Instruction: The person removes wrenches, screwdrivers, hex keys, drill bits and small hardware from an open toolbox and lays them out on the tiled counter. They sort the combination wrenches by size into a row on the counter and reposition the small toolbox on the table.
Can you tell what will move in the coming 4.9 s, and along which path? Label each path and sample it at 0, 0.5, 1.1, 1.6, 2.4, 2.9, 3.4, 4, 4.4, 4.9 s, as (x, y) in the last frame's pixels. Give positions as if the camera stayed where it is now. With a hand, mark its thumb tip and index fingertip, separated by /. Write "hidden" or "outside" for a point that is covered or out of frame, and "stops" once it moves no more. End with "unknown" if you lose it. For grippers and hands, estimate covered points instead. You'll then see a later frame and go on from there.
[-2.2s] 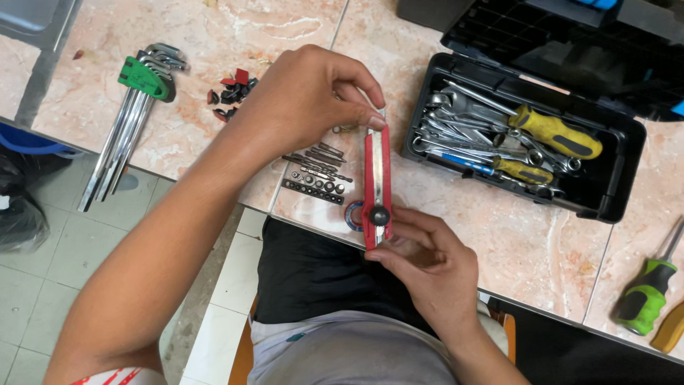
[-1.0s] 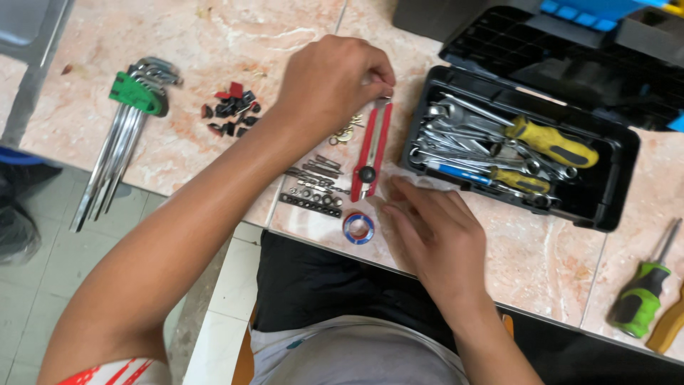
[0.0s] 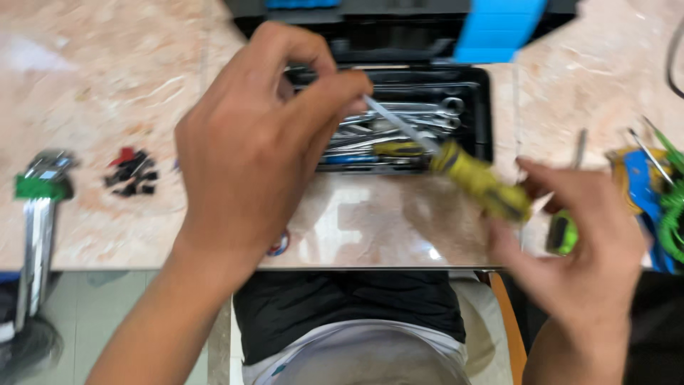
large yellow-handled screwdriver: (449, 160) (539, 220) (566, 203) (552, 194) stops
small yellow-handled screwdriver: (383, 149) (383, 149) (383, 149) (383, 149) (371, 156) (425, 163) (524, 246) (532, 218) (527, 214) (522, 208)
left hand: (354, 104)/(357, 88) (542, 258)/(545, 228) (557, 252)/(561, 222) (517, 250)/(517, 227) (291, 146)/(291, 151) (331, 130)/(336, 120) (511, 258)/(517, 241) (521, 257)/(529, 243) (524, 255)/(526, 241) (398, 218)/(407, 198)
right hand: (501, 220)/(532, 172) (514, 273)/(550, 251) (546, 256)/(579, 240) (553, 261)/(577, 241) (423, 165)/(424, 142) (473, 203)/(487, 172) (514, 283)/(545, 284) (511, 262)/(536, 256) (507, 266)/(529, 256) (520, 218)/(526, 197)

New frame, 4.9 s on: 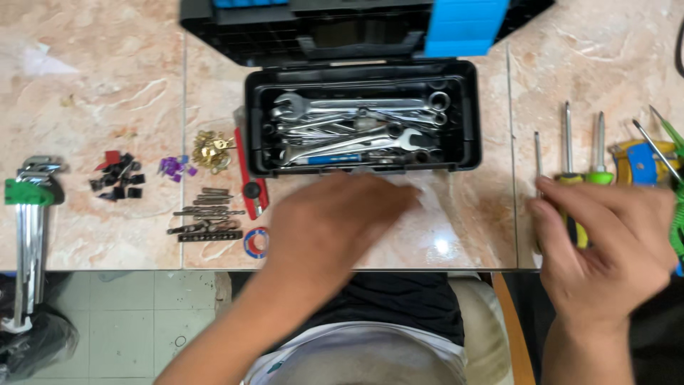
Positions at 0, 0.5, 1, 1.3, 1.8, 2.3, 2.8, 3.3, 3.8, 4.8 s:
medium combination wrench: hidden (346, 138) (351, 142) (351, 144) (371, 136) (395, 200) (517, 221) (527, 215) (525, 205) (536, 200)
left hand: (397, 215)/(407, 193) (280, 144)/(280, 147) (266, 147)/(270, 158) (266, 148)/(273, 154) (276, 144)/(288, 119) (319, 183)/(329, 147) (504, 220)/(523, 160) (535, 200)/(542, 151) (510, 196)/(543, 154) (280, 128)/(292, 136)
right hand: (541, 209)/(548, 186) (402, 138)/(410, 110) (414, 143)/(411, 123) (407, 142)/(414, 129) (420, 145)/(439, 136) (439, 262)/(465, 248) (495, 286)/(525, 289) (501, 265)/(531, 268) (496, 264)/(533, 264) (409, 145)/(410, 124)

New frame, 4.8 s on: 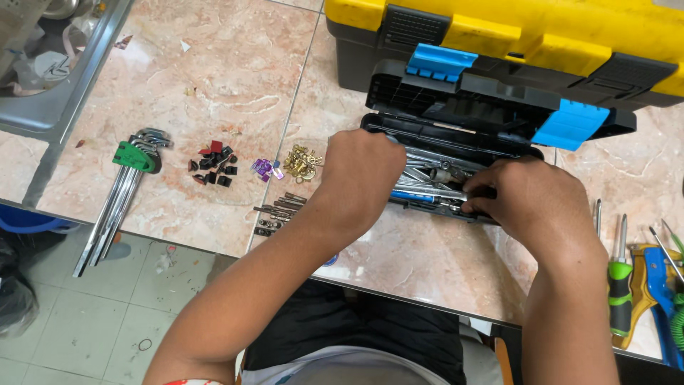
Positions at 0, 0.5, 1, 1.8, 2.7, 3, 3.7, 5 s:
long combination wrench: (427, 190) (438, 186) (493, 275) (532, 286) (569, 271) stops
small combination wrench: hidden hidden hidden hidden hidden hidden (411, 183) (499, 301)
left hand: (373, 169)/(380, 177) (381, 162)/(383, 169) (488, 231)/(503, 208) (549, 271)/(576, 228) (495, 259)/(511, 243) (380, 180)/(374, 178) (363, 167)/(368, 169) (504, 281)/(509, 263)
right hand: (471, 209)/(472, 193) (485, 194)/(486, 182) (515, 335)/(529, 321) (520, 346)/(529, 345) (585, 314)/(588, 310) (470, 193)/(473, 177) (442, 195)/(439, 185) (485, 335)/(496, 327)

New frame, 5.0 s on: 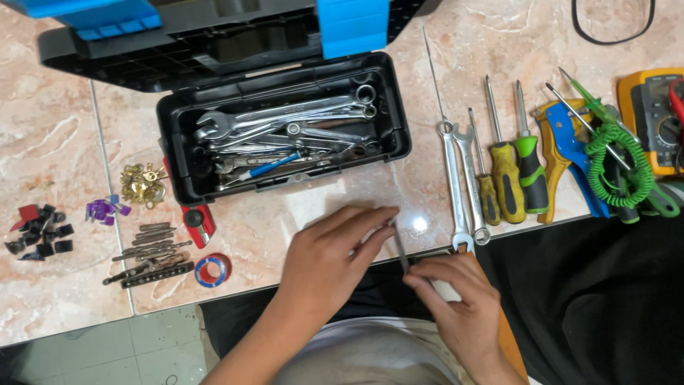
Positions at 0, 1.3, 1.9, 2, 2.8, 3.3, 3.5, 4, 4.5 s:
small combination wrench: (401, 249) (439, 197) stops
small combination wrench: (331, 135) (331, 135) (314, 140) (314, 139) (243, 191) (363, 262) (401, 242) (431, 205) (431, 201)
left hand: (390, 232)/(391, 209) (308, 214)/(312, 195) (250, 145)/(262, 137) (260, 141)/(269, 130) (180, 190)/(176, 170) (347, 243)/(347, 217) (396, 228)/(392, 193) (425, 198)/(422, 157) (428, 194)/(423, 155)
right hand: (408, 280)/(415, 270) (431, 209)/(434, 194) (354, 144)/(363, 131) (356, 144)/(361, 136) (321, 210)/(307, 185) (368, 306)/(383, 285) (398, 287)/(415, 272) (424, 252)/(437, 238) (427, 248)/(439, 235)

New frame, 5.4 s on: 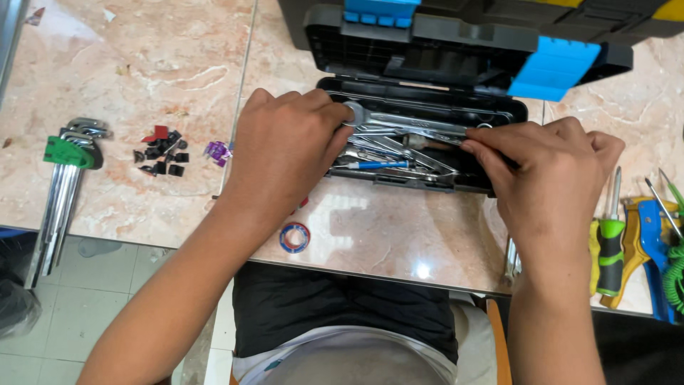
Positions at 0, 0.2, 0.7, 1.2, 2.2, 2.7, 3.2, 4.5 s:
large combination wrench: (417, 123) (411, 126) (409, 127) (411, 125) (422, 184) (421, 271) (493, 292) (498, 261)
left hand: (351, 130)/(348, 122) (346, 136)/(343, 114) (323, 126)/(331, 129) (340, 127)/(334, 126) (334, 161)/(325, 139) (399, 239)/(403, 206) (496, 279)/(505, 211) (498, 271)/(504, 233)
right hand: (467, 143)/(480, 137) (459, 145)/(470, 127) (468, 141)/(471, 133) (470, 138)/(479, 135) (492, 236)/(501, 207) (427, 349)/(436, 314) (452, 373)/(473, 338) (461, 344)/(482, 325)

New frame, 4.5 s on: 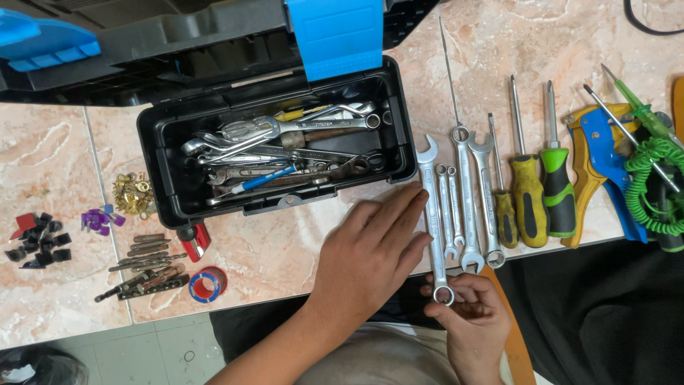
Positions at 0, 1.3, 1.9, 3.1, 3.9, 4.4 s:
large combination wrench: (434, 221) (419, 213) stops
short combination wrench: (324, 125) (324, 125) (293, 118) (297, 112) (387, 234) (402, 221)
left hand: (425, 240)/(420, 195) (247, 234)/(242, 224) (235, 133)/(227, 129) (240, 127)/(237, 125) (337, 245)/(325, 197) (391, 256)/(391, 224)
right hand: (430, 306)/(451, 280) (449, 328)/(452, 297) (342, 130)/(340, 103) (333, 125)/(334, 107) (410, 275)/(411, 244) (409, 259)/(413, 239)

